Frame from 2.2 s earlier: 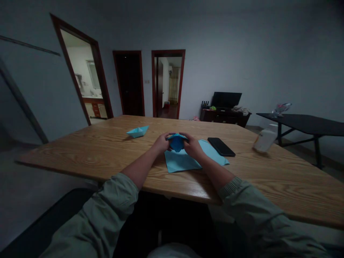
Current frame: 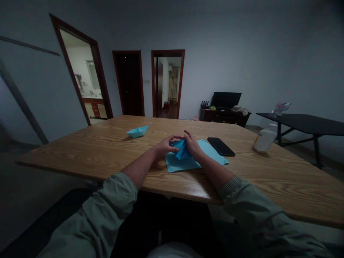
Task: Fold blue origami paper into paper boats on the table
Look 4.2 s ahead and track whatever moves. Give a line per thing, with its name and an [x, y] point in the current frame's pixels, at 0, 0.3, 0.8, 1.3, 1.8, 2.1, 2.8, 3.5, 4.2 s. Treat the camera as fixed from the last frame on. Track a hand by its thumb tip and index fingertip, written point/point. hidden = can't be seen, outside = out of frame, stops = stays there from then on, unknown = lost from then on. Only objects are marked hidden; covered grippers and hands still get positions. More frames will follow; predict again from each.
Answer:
bright blue origami paper boat: [181, 149] [182, 151] [171, 136] [181, 139] [182, 138] [171, 135] [174, 134] [178, 135] [175, 135]
left hand: [180, 151]/[183, 138] [177, 156]/[185, 142] [170, 136]/[170, 128] [178, 140]/[180, 129] [178, 139]/[179, 128] [172, 134]/[169, 125] [170, 134]/[171, 126] [171, 136]/[171, 127] [175, 136]/[169, 127]
right hand: [186, 134]/[184, 130] [187, 134]/[185, 131] [182, 140]/[181, 130] [183, 136]/[183, 131] [183, 136]/[185, 129] [181, 139]/[176, 129] [184, 135]/[181, 128] [185, 138]/[183, 128] [180, 139]/[178, 131]

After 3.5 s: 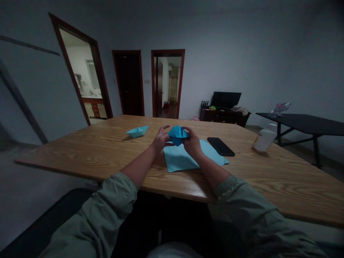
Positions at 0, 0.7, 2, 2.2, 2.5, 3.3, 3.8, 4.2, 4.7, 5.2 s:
bright blue origami paper boat: [178, 135] [174, 134] [175, 142] [175, 142] [175, 144] [175, 144] [175, 143] [175, 144] [175, 145] [173, 151]
left hand: [170, 136]/[170, 126] [175, 136]/[169, 127] [176, 148]/[175, 146] [176, 148]/[175, 147] [176, 152]/[176, 147] [175, 151]/[173, 150] [175, 144]/[173, 143] [177, 143]/[174, 143] [174, 143]/[174, 142] [168, 145]/[171, 145]
right hand: [185, 138]/[182, 128] [180, 139]/[178, 131] [176, 148]/[175, 147] [176, 149]/[175, 148] [177, 150]/[176, 150] [177, 150]/[180, 152] [176, 147]/[175, 141] [176, 145]/[174, 140] [177, 144]/[176, 141] [181, 145]/[180, 143]

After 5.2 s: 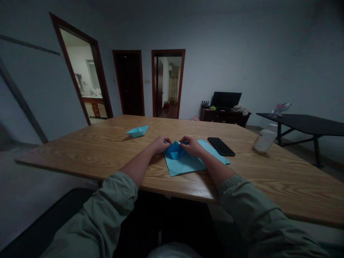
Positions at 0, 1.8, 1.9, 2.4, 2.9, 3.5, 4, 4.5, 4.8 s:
bright blue origami paper boat: [174, 150] [176, 151] [175, 151] [183, 135] [175, 132] [174, 129] [174, 128] [175, 129] [176, 131]
left hand: [169, 145]/[172, 145] [167, 147]/[172, 147] [170, 146]/[173, 146] [177, 143]/[176, 129] [174, 136]/[170, 127] [173, 135]/[170, 132] [173, 135]/[171, 132] stops
right hand: [181, 144]/[181, 143] [184, 149]/[181, 148] [184, 149]/[182, 148] [186, 140]/[184, 140] [185, 136]/[179, 135] [179, 136]/[179, 137] [178, 135]/[180, 135] [176, 136]/[180, 131] [177, 137]/[177, 133]

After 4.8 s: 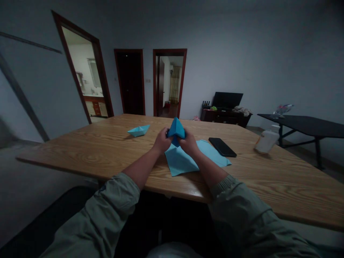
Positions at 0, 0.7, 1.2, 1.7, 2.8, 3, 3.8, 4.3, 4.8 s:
left hand: [172, 137]/[173, 133] [171, 140]/[172, 135] [171, 136]/[172, 133] [171, 136]/[173, 132] [171, 133]/[176, 130] [171, 134]/[173, 125] [172, 139]/[174, 129] [173, 133]/[173, 127] [170, 134]/[171, 131]
right hand: [178, 137]/[177, 133] [176, 139]/[176, 137] [179, 139]/[176, 135] [177, 139]/[177, 129] [179, 135]/[183, 122] [176, 138]/[182, 123] [181, 141]/[175, 138] [178, 134]/[180, 124] [178, 136]/[178, 133]

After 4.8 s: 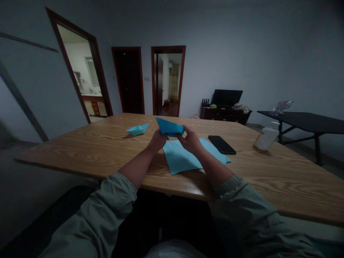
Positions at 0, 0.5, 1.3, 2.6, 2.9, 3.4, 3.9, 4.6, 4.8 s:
bright blue origami paper boat: [170, 128] [169, 130] [171, 132] [173, 137] [173, 137] [170, 130] [176, 127] [174, 129] [173, 130]
left hand: [169, 133]/[171, 129] [169, 134]/[168, 121] [172, 135]/[172, 128] [175, 140]/[175, 132] [175, 141]/[176, 132] [171, 134]/[169, 125] [173, 134]/[173, 123] [172, 134]/[171, 120] [171, 133]/[173, 125]
right hand: [178, 134]/[177, 131] [178, 137]/[174, 131] [174, 141]/[174, 141] [177, 144]/[176, 146] [178, 140]/[179, 142] [176, 137]/[178, 124] [181, 132]/[192, 114] [180, 135]/[183, 116] [177, 135]/[182, 115]

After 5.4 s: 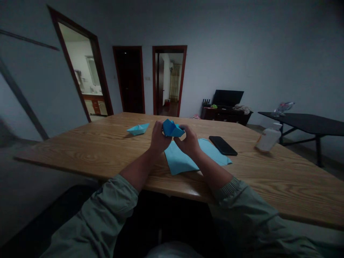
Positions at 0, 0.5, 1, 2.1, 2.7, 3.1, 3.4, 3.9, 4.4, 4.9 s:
right hand: [177, 137]/[177, 128] [177, 136]/[177, 137] [174, 138]/[169, 132] [177, 136]/[172, 133] [174, 138]/[169, 125] [179, 135]/[179, 118] [177, 137]/[183, 116] [178, 138]/[178, 116] [177, 136]/[174, 122] [177, 135]/[174, 127]

